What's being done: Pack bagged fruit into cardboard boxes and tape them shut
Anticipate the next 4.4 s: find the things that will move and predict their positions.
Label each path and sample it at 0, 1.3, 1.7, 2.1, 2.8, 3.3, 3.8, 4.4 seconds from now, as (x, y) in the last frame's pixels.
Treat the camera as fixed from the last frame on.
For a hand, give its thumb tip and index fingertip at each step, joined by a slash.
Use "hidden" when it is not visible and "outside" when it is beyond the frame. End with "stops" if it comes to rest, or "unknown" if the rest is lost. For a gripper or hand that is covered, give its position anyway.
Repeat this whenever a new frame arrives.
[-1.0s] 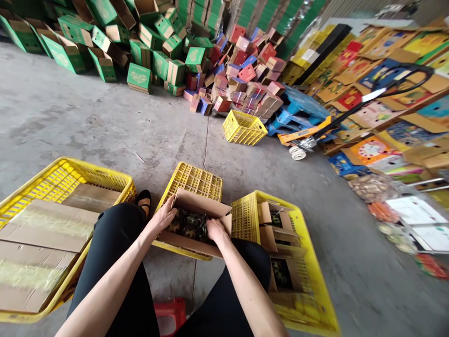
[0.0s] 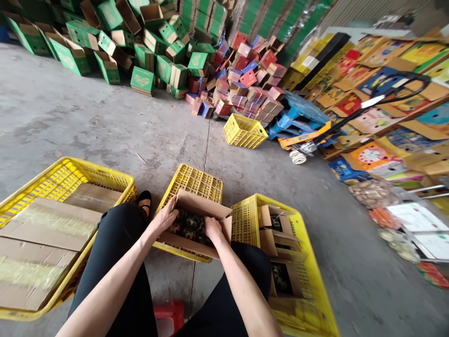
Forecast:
bag of dark fruit: (190, 226) (193, 226) (195, 226) (199, 227) (189, 226) stops
right hand: (208, 228)/(205, 222) (214, 225)/(211, 222) (188, 228)/(185, 215) (174, 222)/(174, 219) (195, 229)/(191, 218) (191, 236)/(194, 222) (208, 238)/(206, 227) (209, 240)/(200, 235)

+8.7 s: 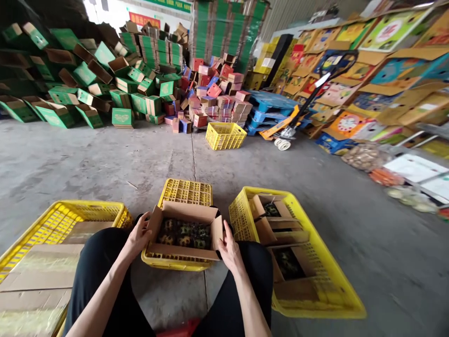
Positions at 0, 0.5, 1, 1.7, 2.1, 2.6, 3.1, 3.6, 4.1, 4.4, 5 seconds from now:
left hand: (152, 229)/(151, 213) (150, 234)/(151, 222) (153, 232)/(156, 223) (157, 235)/(162, 224) (156, 235)/(161, 222) (157, 235)/(163, 222) (161, 235)/(167, 224) stops
right hand: (222, 237)/(225, 222) (221, 240)/(224, 227) (220, 237)/(220, 228) (215, 238)/(215, 228) (214, 240)/(214, 226) (212, 239)/(212, 226) (210, 239)/(210, 227) (211, 241)/(209, 228) (208, 243)/(206, 229) stops

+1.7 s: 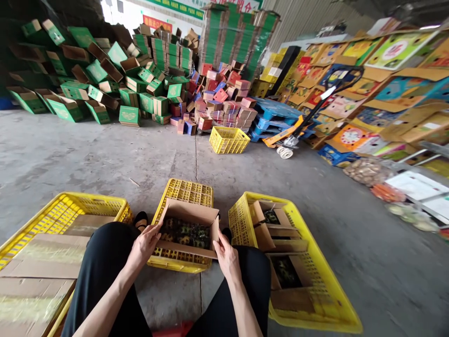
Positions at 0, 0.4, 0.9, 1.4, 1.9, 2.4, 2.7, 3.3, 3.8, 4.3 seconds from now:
left hand: (159, 233)/(163, 222) (158, 233)/(163, 221) (159, 233)/(165, 220) (162, 233)/(169, 222) (162, 234)/(168, 224) (162, 235)/(169, 225) (163, 235)/(169, 225) stops
right hand: (215, 240)/(216, 230) (214, 242)/(215, 228) (213, 241)/(213, 228) (211, 240)/(210, 228) (211, 242)/(210, 230) (208, 245)/(207, 230) (205, 245)/(205, 230) stops

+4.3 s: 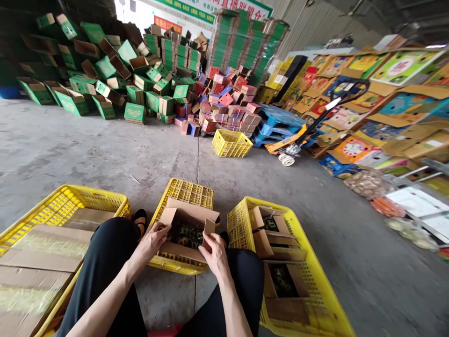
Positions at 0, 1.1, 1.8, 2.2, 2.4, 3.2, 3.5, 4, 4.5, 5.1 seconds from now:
right hand: (203, 246)/(202, 232) (202, 248)/(201, 232) (200, 248)/(199, 233) (200, 247)/(199, 233) (200, 247)/(199, 233) (200, 247)/(199, 234) (201, 247)/(199, 236) (202, 244)/(201, 238) (210, 240)/(206, 241) (217, 263)/(208, 243)

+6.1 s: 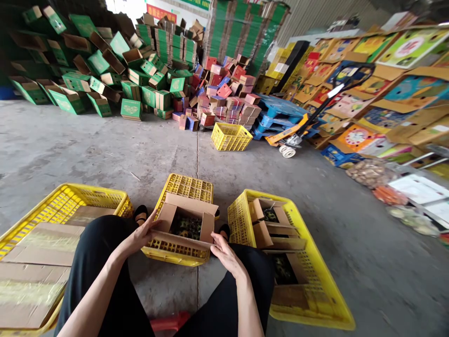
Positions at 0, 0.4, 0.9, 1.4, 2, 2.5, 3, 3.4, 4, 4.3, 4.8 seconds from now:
left hand: (153, 233)/(157, 210) (154, 230)/(156, 208) (154, 229)/(156, 208) (155, 229)/(156, 209) (154, 229)/(153, 207) (155, 228)/(154, 208) (155, 226)/(153, 207) stops
right hand: (210, 246)/(210, 234) (210, 242)/(210, 237) (211, 240)/(210, 236) (210, 240)/(209, 237) (209, 241)/(207, 244) (210, 239)/(207, 241) (212, 237)/(210, 231) (214, 235)/(211, 229) stops

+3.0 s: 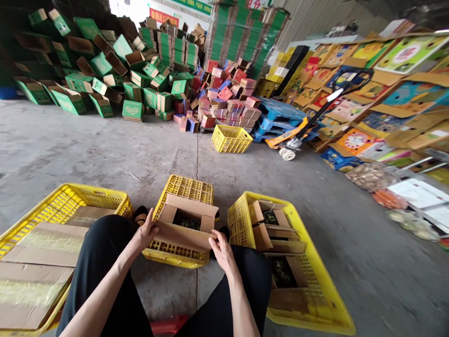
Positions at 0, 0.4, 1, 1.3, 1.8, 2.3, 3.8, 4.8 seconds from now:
bag of dark fruit: (187, 221) (187, 221) (187, 221) (187, 221) (187, 221) (187, 221) (203, 189) (209, 196)
left hand: (155, 227)/(153, 208) (156, 226)/(154, 207) (157, 224)/(155, 207) (157, 225)/(156, 207) (158, 224)/(158, 207) (158, 225)/(158, 212) (166, 192)/(168, 197) (170, 203)/(167, 210)
right hand: (212, 239)/(210, 233) (214, 237)/(212, 231) (212, 234)/(211, 230) (213, 234)/(211, 229) (213, 233)/(212, 228) (211, 234)/(211, 229) (215, 234)/(219, 211) (214, 234)/(216, 218)

